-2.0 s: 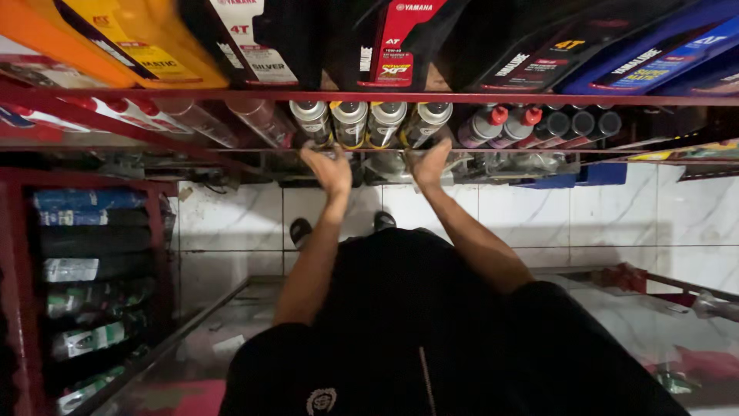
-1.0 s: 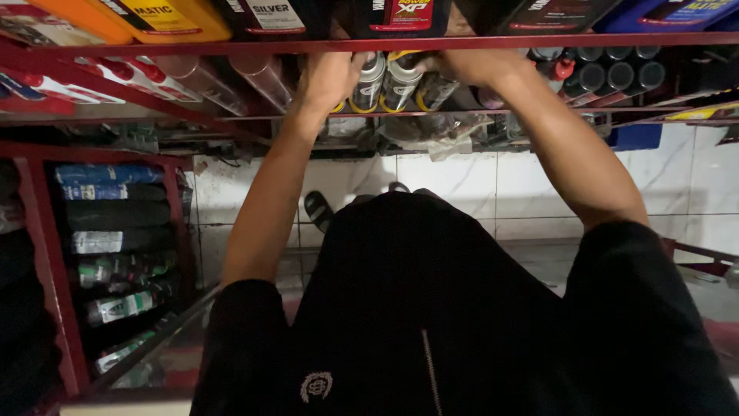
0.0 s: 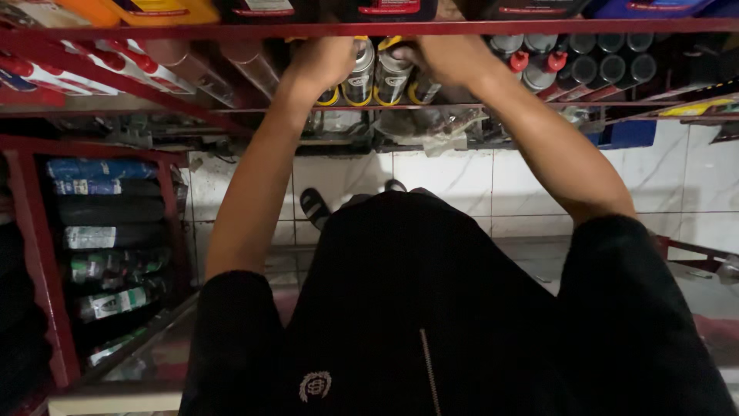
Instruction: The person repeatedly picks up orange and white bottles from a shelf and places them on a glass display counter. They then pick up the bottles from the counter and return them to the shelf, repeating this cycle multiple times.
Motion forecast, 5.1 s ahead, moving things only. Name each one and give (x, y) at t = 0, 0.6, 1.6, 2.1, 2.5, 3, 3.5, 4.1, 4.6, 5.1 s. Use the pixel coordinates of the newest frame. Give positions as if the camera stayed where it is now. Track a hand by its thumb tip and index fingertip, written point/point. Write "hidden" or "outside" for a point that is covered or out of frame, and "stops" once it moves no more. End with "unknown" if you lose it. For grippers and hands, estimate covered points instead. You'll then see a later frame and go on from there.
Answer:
spray can with pink cap: (194, 72) (194, 72) (194, 72) (194, 72) (220, 90) (212, 82) (232, 77) (207, 71) (207, 71) hidden
spray can with pink cap: (254, 67) (254, 67) (254, 85) (257, 78) (260, 72) (252, 74) (256, 76) (250, 70) (250, 70) hidden
left hand: (357, 43)/(356, 30) (360, 44)/(357, 23) (300, 13)/outside (305, 14)/outside (246, 39)/(234, 11) (216, 63)/(206, 31) (234, 67)/(228, 27) (274, 202)/(232, 164) (207, 346)/(193, 345) outside
right hand: (402, 51)/(407, 26) (397, 52)/(394, 22) (349, 8)/outside outside (289, 60)/(294, 36) (249, 74)/(239, 49) (255, 75)/(237, 32) (297, 188)/(282, 149) (206, 294)/(176, 296) (159, 380)/(150, 388)

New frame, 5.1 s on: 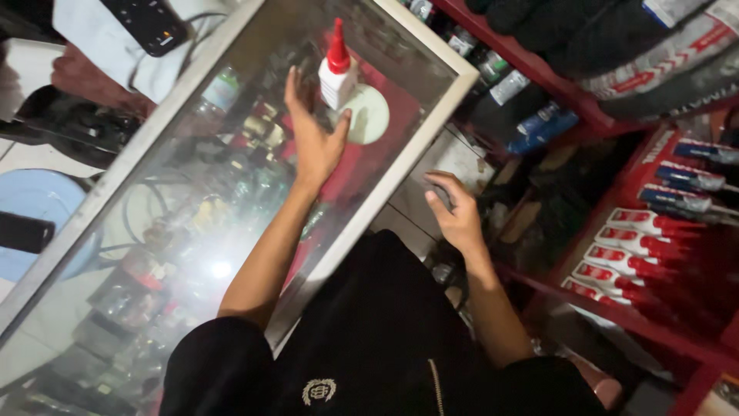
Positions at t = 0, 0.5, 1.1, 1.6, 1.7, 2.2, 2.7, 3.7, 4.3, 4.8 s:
small white bottle with red nozzle: (337, 74) (362, 94) (590, 173) (592, 232) (587, 229) (563, 216) (572, 230) (613, 226) (615, 215) (633, 213)
left hand: (350, 108)/(291, 64) (364, 117)/(349, 84) (588, 180)/(601, 155) (592, 228)/(593, 224) (579, 217)/(585, 216) (609, 200)/(648, 196) (632, 217)/(631, 226) (629, 211)/(622, 220) (605, 206)/(620, 210) (620, 211)/(641, 213)
right hand: (430, 192)/(428, 178) (454, 164)/(450, 157) (569, 191)/(585, 169) (567, 232)/(587, 242) (566, 227)/(580, 237) (550, 211)/(564, 223) (560, 224)/(575, 239) (601, 220)/(613, 235) (600, 213)/(613, 229) (641, 241)/(639, 250)

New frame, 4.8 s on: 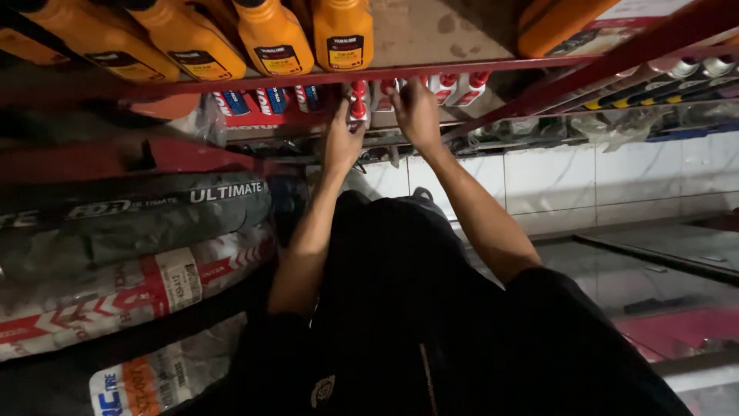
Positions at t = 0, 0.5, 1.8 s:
left hand: (366, 124)/(346, 99) (364, 120)/(352, 99) (401, 88)/(391, 84)
right hand: (391, 91)/(403, 86) (391, 105)/(389, 102) (457, 76)/(447, 78)

